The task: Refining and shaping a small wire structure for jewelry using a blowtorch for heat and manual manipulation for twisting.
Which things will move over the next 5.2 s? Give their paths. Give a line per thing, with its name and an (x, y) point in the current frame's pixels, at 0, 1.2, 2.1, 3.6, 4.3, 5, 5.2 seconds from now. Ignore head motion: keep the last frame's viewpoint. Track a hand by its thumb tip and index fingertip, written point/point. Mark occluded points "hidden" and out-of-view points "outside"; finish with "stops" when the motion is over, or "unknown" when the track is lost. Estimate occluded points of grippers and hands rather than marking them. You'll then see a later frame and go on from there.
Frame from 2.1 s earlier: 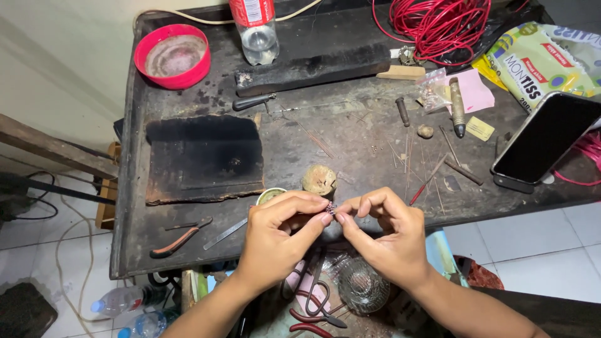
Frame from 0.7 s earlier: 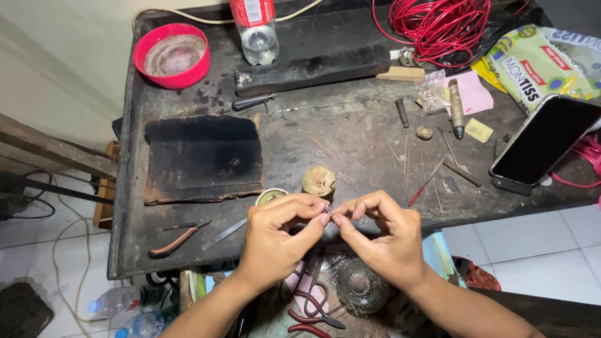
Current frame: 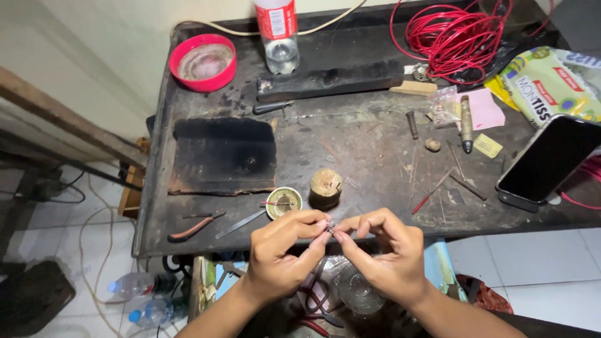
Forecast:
small wire jewelry structure: (331, 226) (286, 222) (295, 231) (311, 255) stops
left hand: (324, 240)/(320, 233) (282, 234)/(276, 229) (287, 235)/(286, 232) (305, 267)/(301, 252) (306, 267)/(303, 249) stops
right hand: (341, 242)/(360, 239) (335, 241)/(335, 226) (319, 250)/(318, 244) (326, 274)/(329, 267) (325, 272)/(326, 261) stops

